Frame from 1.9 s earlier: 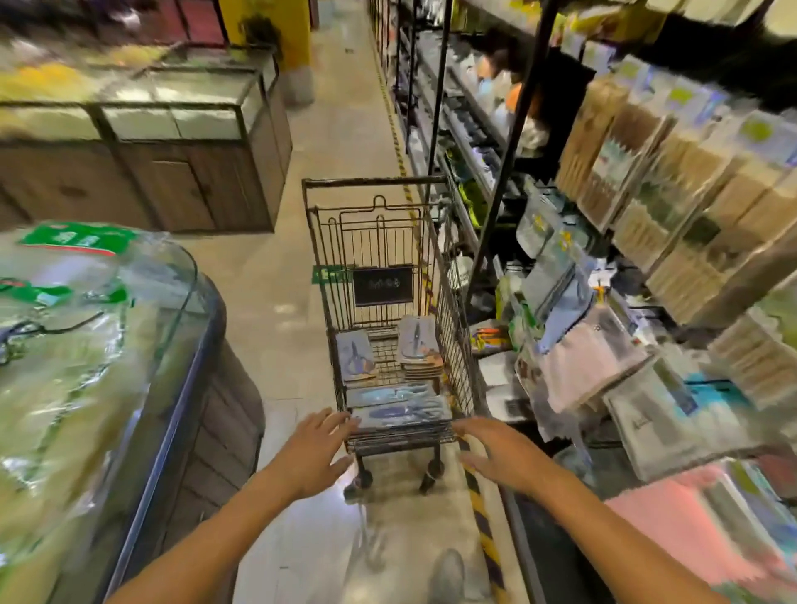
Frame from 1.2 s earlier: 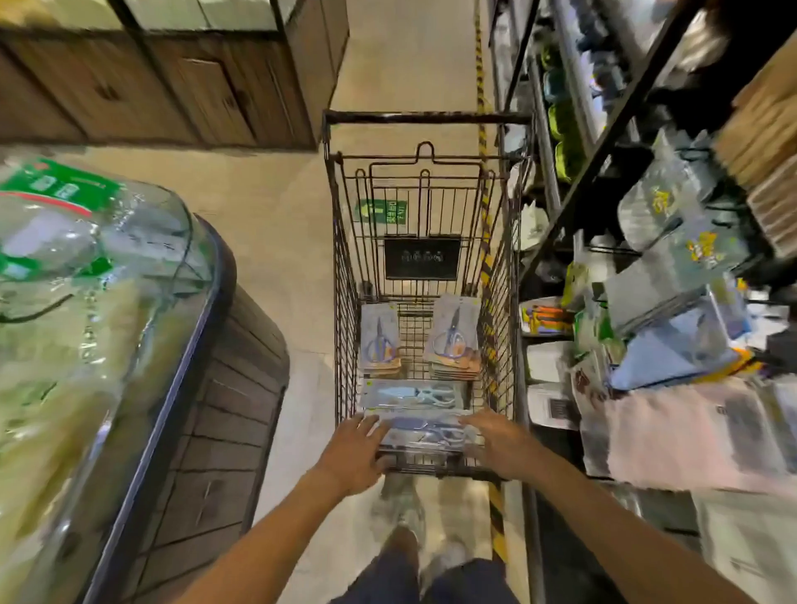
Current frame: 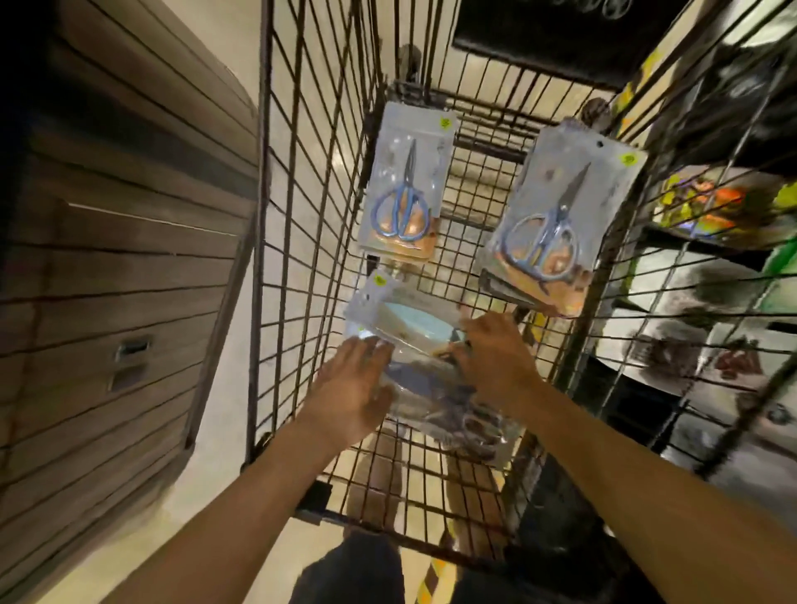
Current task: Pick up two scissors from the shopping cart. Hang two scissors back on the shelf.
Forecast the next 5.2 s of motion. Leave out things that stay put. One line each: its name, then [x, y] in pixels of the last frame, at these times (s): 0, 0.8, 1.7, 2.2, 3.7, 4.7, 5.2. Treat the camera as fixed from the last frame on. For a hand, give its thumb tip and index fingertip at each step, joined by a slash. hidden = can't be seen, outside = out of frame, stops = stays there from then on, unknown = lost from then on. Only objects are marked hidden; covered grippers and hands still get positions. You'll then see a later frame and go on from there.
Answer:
light blue scissors pack: [421, 326] [445, 366] [408, 337] [374, 329] hidden hidden hidden
left hand: [387, 387]/[386, 352] [412, 391]/[417, 363] [386, 366]/[376, 273] [343, 370]/[339, 287] unknown
right hand: [455, 340]/[459, 329] [450, 393]/[463, 341] [465, 412]/[476, 328] [453, 431]/[467, 363] unknown

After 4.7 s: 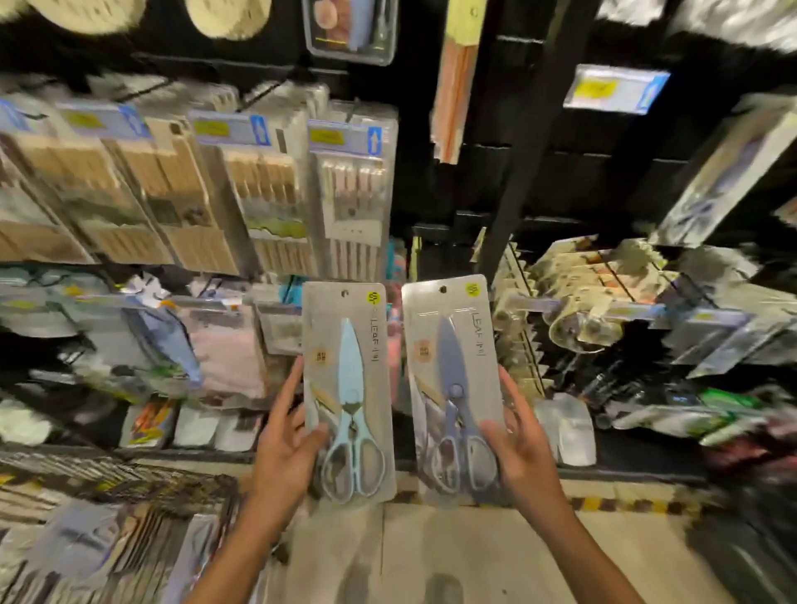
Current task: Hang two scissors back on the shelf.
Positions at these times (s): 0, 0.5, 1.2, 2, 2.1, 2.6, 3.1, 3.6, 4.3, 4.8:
light blue scissors pack: [350, 392] [547, 381] [785, 295] [768, 194] [763, 191] [772, 189] [779, 165] [775, 152] [769, 173] [775, 223]
dark blue scissors pack: [453, 389] [709, 422] outside outside outside outside outside [794, 180] outside outside
left hand: [328, 423]/[302, 362] [530, 408]/[524, 335] [791, 327]/outside [781, 210]/[787, 139] [778, 208]/[787, 137] [796, 208]/outside outside outside [791, 194]/[795, 126] outside/[794, 151]
right hand: [482, 418]/[496, 370] [722, 464]/[761, 417] outside outside outside outside outside [767, 212]/outside outside outside

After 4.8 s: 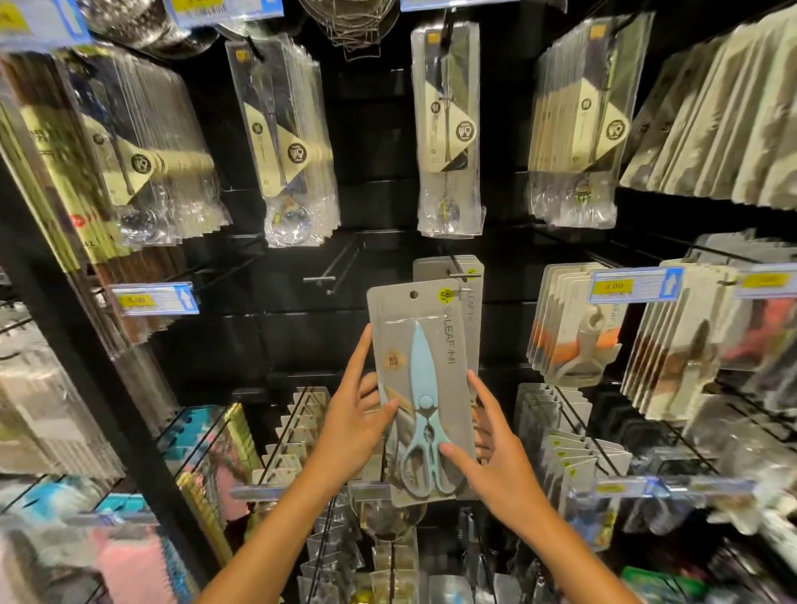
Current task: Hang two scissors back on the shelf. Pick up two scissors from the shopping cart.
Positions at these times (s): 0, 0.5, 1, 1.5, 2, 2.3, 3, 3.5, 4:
light blue scissors pack: [422, 392] [459, 394] [461, 388] [452, 352] [451, 334] [451, 334] hidden hidden hidden
left hand: [402, 398]/[366, 329] [441, 392]/[408, 323] [446, 384]/[414, 315] [459, 365]/[416, 294] [386, 435]/[384, 383] [277, 553]/[289, 489] outside outside outside
right hand: [441, 446]/[468, 375] [475, 445]/[507, 375] [475, 435]/[506, 365] [457, 403]/[488, 329] [444, 449]/[444, 404] [343, 518]/[324, 476] outside outside outside

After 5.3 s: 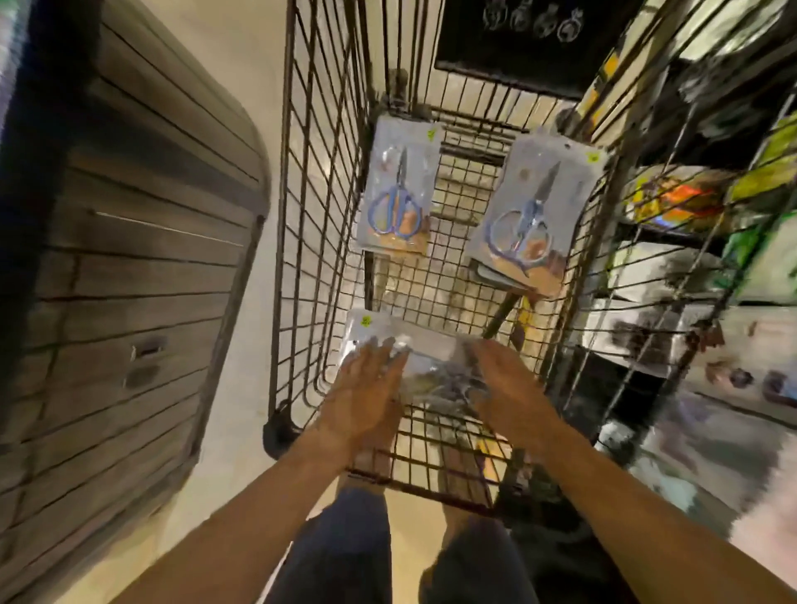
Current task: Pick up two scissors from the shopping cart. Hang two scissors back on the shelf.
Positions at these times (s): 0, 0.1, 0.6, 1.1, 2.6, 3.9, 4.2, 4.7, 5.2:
dark blue scissors pack: [421, 365] [421, 365] [428, 358] [464, 326] [373, 316] hidden hidden hidden hidden
light blue scissors pack: hidden hidden hidden [406, 349] [443, 367] hidden hidden hidden hidden
left hand: [394, 388]/[400, 340] [396, 387]/[399, 338] [387, 403]/[388, 352] [407, 362]/[400, 307] [366, 351]/[339, 272] unknown
right hand: [465, 390]/[464, 343] [463, 391]/[466, 340] [457, 398]/[456, 379] [498, 359]/[507, 317] [452, 387]/[451, 340] unknown

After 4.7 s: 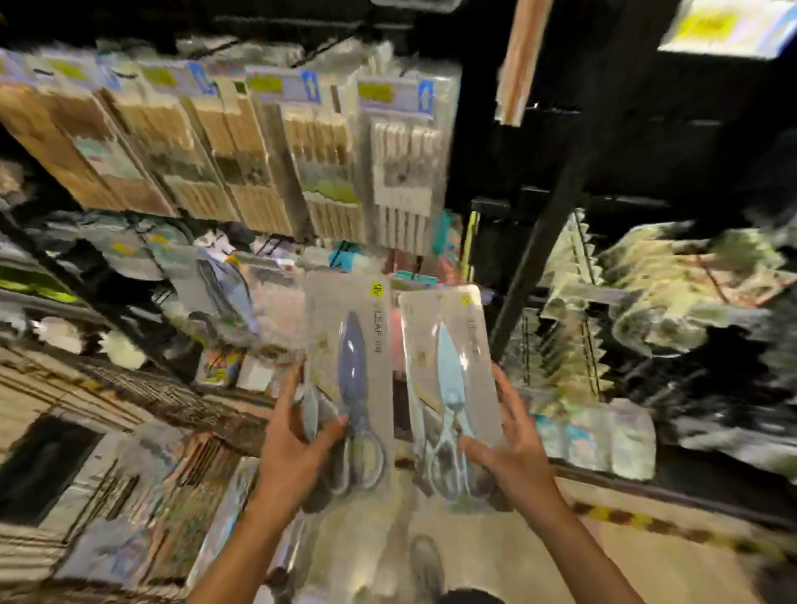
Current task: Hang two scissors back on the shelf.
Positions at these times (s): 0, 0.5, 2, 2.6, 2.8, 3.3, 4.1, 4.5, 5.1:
dark blue scissors pack: [350, 389] [496, 398] outside [785, 166] [781, 162] [788, 134] [789, 125] [790, 177] outside
light blue scissors pack: [451, 396] [716, 509] outside outside outside outside outside stops
left hand: [351, 411]/[302, 352] [537, 468]/[517, 378] outside outside outside outside outside outside outside
right hand: [457, 437]/[489, 370] [687, 557]/[765, 485] outside outside outside outside outside outside outside

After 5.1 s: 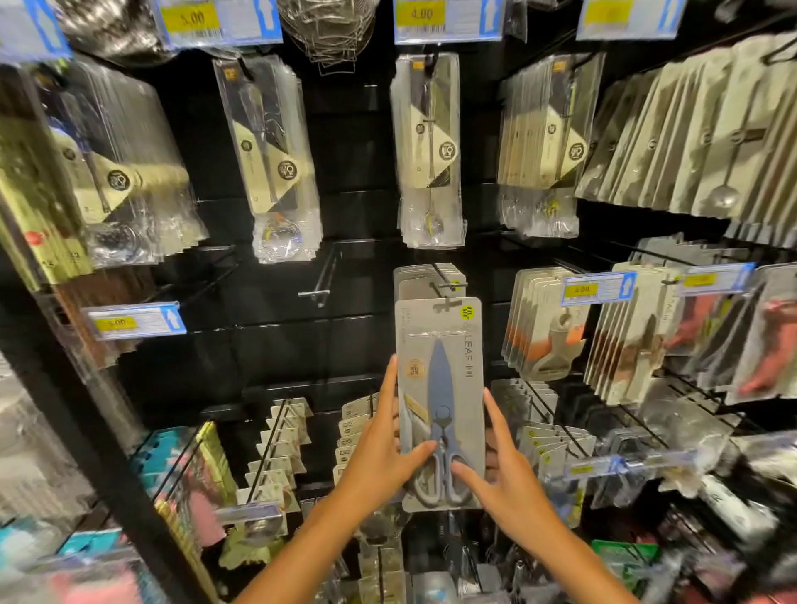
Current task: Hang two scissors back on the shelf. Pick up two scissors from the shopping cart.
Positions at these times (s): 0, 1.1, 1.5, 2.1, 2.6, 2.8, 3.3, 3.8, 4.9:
dark blue scissors pack: [440, 403] [438, 397] [427, 374] [424, 349] [439, 349] [439, 349] hidden hidden hidden
left hand: [441, 439]/[391, 352] [458, 430]/[408, 346] [458, 410]/[411, 336] [441, 396]/[412, 332] [235, 600]/[235, 528] outside outside outside outside
right hand: [450, 461]/[487, 386] [468, 447]/[502, 371] [453, 440]/[483, 358] [435, 410]/[470, 343] [288, 571]/[271, 515] outside outside outside outside

